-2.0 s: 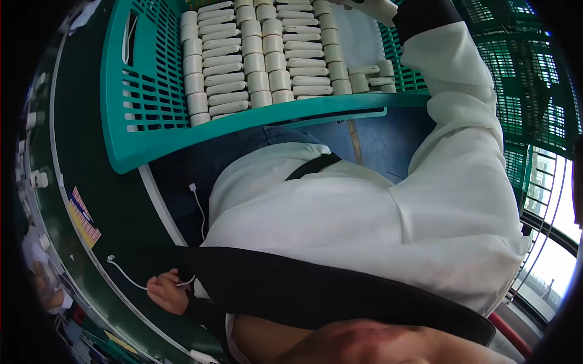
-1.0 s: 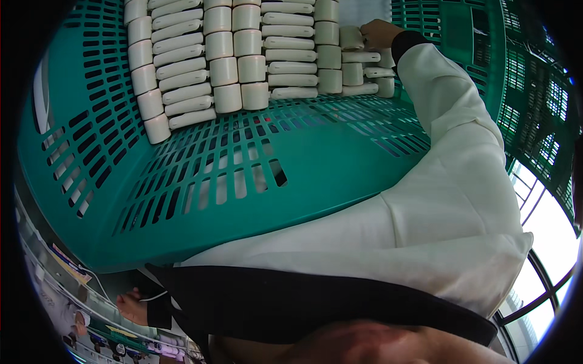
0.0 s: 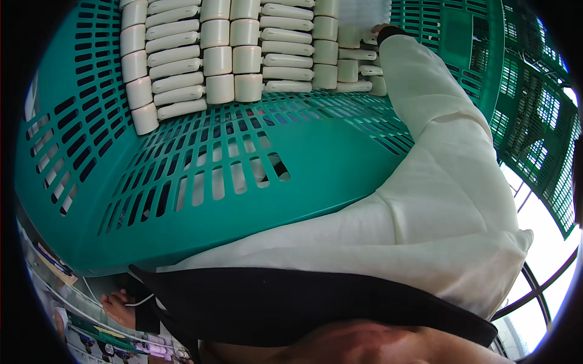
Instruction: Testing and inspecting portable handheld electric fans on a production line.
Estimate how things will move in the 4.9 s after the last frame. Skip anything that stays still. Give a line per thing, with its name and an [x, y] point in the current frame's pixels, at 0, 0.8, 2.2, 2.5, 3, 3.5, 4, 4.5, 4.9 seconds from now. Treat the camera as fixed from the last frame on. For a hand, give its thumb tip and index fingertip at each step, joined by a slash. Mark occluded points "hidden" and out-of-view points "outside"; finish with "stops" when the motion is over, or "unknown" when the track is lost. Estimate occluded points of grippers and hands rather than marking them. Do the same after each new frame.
white charging cable: [129, 305] [139, 299] [124, 287] [123, 287] [119, 284] [119, 275] [109, 276] stops
right hand: [369, 33]/[372, 32] [359, 2]/[364, 3] unknown

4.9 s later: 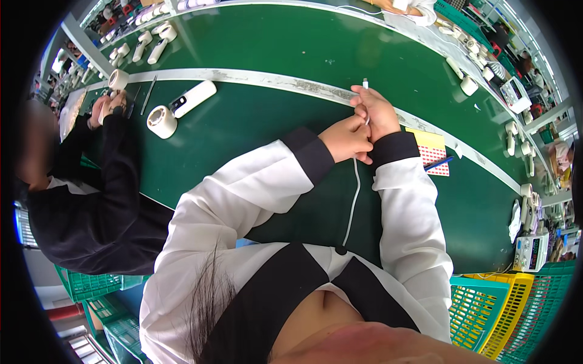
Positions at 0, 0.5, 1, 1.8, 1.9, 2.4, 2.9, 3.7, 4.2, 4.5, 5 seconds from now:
white charging cable: [354, 160] [348, 151] [349, 156] [344, 149] [343, 147] [344, 148] [348, 152] [354, 160] [361, 165] [362, 176] [358, 184]
left hand: [371, 144]/[369, 137] [365, 126]/[370, 116] [363, 135]/[369, 115] [348, 116]/[352, 114] [345, 112]/[347, 112] [343, 104]/[348, 108] [349, 117]/[353, 111] [351, 127]/[358, 123] [350, 125]/[357, 122] [351, 126]/[362, 128] [345, 128]/[363, 145]
right hand: [364, 90]/[354, 89] [346, 91]/[334, 97] [344, 93]/[334, 93] [336, 98]/[330, 87] [333, 101]/[327, 92] [335, 111]/[322, 106] [341, 93]/[326, 104] [336, 103]/[326, 112] [344, 105]/[334, 114] [336, 108]/[332, 119] [332, 117]/[328, 133]

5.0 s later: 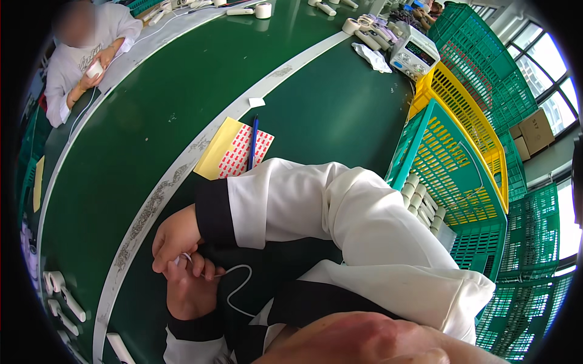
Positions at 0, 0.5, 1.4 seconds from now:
left hand: [168, 268]/[192, 244] [189, 260]/[199, 247] [199, 262]/[201, 247]

